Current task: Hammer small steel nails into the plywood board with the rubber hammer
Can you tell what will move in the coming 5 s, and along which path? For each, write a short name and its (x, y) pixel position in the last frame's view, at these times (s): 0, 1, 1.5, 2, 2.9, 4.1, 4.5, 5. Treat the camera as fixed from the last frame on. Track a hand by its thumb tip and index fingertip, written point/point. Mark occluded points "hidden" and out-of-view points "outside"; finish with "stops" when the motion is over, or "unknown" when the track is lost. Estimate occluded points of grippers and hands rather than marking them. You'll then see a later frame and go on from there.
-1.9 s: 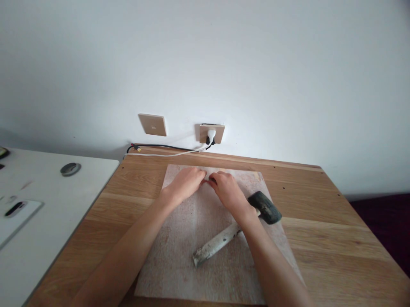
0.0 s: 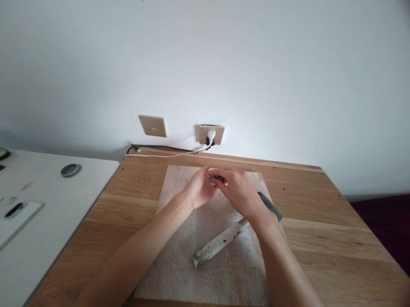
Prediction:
rubber hammer: (238, 227) (238, 227) (238, 227) (238, 227) (238, 227) (212, 235) (160, 217) (143, 216)
plywood board: (213, 226) (213, 226) (213, 226) (213, 226) (213, 226) (190, 232) (143, 223) (126, 224)
bunch of small steel nails: (214, 180) (199, 167) (198, 177) (195, 195) (212, 223) (218, 223) stops
left hand: (210, 166)/(221, 171) (205, 159)/(209, 160) (200, 165)/(198, 167) (201, 186)/(198, 191) (215, 227)/(222, 213) (121, 247)/(131, 233) (53, 232)/(68, 225) (42, 227)/(53, 222)
right hand: (216, 179)/(205, 176) (227, 162)/(222, 156) (245, 157)/(240, 149) (257, 156)/(252, 149) (268, 159)/(259, 150) unknown

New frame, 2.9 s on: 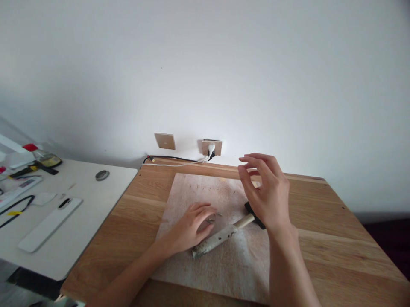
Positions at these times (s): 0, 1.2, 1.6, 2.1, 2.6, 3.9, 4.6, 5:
rubber hammer: (236, 227) (208, 229) (168, 215) (155, 213) (177, 213) (234, 236) (237, 242) (262, 249)
plywood board: (215, 229) (193, 229) (158, 219) (145, 219) (166, 218) (213, 233) stops
left hand: (212, 225)/(219, 214) (138, 233)/(145, 225) (93, 218)/(101, 216) (86, 215)/(91, 213) (107, 216)/(112, 212) (201, 226)/(215, 218) (189, 225)/(191, 224) (189, 217)/(192, 221)

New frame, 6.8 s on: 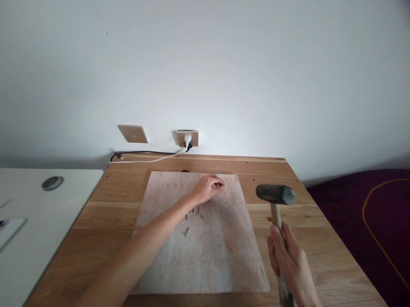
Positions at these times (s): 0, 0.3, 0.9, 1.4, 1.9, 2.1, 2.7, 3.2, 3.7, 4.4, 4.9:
rubber hammer: (278, 229) (275, 243) (271, 251) (268, 251) (262, 250) (270, 255) (265, 253) (259, 249) (256, 247) stops
small steel nail: (224, 185) (234, 206) (236, 214) (237, 215) (237, 215) (237, 215) (236, 215) (239, 215) (241, 211) (237, 211) (237, 182)
left hand: (223, 188)/(225, 189) (232, 208)/(236, 209) (236, 216)/(243, 207) (236, 217)/(242, 199) (236, 218)/(242, 199) (236, 218)/(242, 199) (235, 217)/(241, 204) (236, 214)/(243, 219) (235, 214)/(238, 218) (233, 215)/(234, 216) (234, 185)/(239, 184)
right hand: (268, 227)/(263, 223) (271, 240)/(263, 233) (269, 253)/(261, 245) (265, 262)/(257, 254) (264, 264)/(256, 254) (264, 264)/(257, 253) (262, 259)/(256, 252) (257, 257)/(254, 247) (254, 256)/(253, 247) stops

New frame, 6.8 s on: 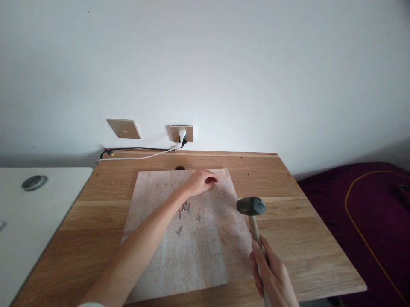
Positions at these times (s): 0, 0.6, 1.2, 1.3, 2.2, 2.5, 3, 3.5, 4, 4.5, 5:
rubber hammer: (257, 238) (238, 211) (232, 210) (235, 211) (236, 213) (241, 224) (237, 223) (233, 217) (230, 213) (226, 212) (223, 212)
small steel nail: hidden hidden hidden hidden hidden (206, 234) (206, 178) (206, 180) stops
left hand: (212, 183)/(219, 184) (214, 184)/(220, 175) (213, 184)/(221, 177) (213, 184)/(221, 178) (209, 187)/(216, 180) (201, 227)/(202, 238) (205, 180)/(209, 180) (204, 182)/(208, 182) (204, 183)/(208, 184) (203, 184)/(209, 173) (192, 198)/(198, 198)
right hand: (253, 241)/(248, 246) (230, 209)/(229, 206) (226, 210)/(227, 204) (227, 210)/(228, 204) (229, 211)/(228, 206) (235, 222)/(233, 221) (231, 223)/(230, 221) (226, 215)/(224, 212) (223, 211)/(223, 204) (218, 209)/(219, 202) (216, 210)/(217, 203)

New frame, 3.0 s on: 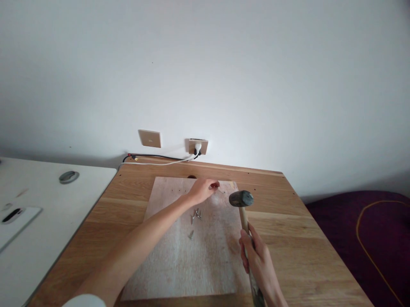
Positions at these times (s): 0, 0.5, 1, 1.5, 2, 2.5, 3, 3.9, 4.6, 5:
rubber hammer: (246, 232) (242, 225) (239, 222) (235, 221) (232, 221) (237, 223) (238, 224) (225, 219) (225, 220) (228, 224)
left hand: (216, 189)/(219, 190) (214, 191)/(218, 192) (214, 193)/(218, 193) (213, 193)/(219, 184) (203, 205)/(210, 205) (204, 211)/(205, 216) (208, 192)/(211, 192) (206, 193)/(211, 184) (196, 220)/(198, 215) (195, 216)/(197, 220)
right hand: (241, 230)/(238, 231) (236, 222)/(233, 221) (233, 219)/(232, 214) (229, 216)/(228, 212) (226, 217)/(226, 213) (232, 221)/(230, 219) (233, 222)/(231, 220) (219, 216)/(219, 212) (218, 218)/(218, 215) (222, 221)/(221, 219)

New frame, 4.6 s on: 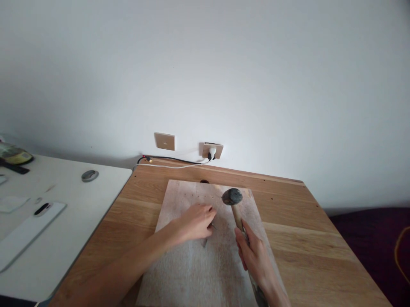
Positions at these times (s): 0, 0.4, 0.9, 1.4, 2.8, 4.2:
small steel nail: hidden (213, 222) (211, 207) (214, 194) stops
left hand: (210, 227)/(211, 221) (208, 223)/(210, 226) (208, 210)/(212, 212) (211, 196)/(215, 196) (216, 229)/(215, 230) (201, 203)/(208, 207)
right hand: (234, 228)/(233, 223) (239, 232)/(236, 228) (240, 234)/(236, 230) (240, 237)/(236, 235) (232, 225)/(231, 220) (232, 233)/(229, 227)

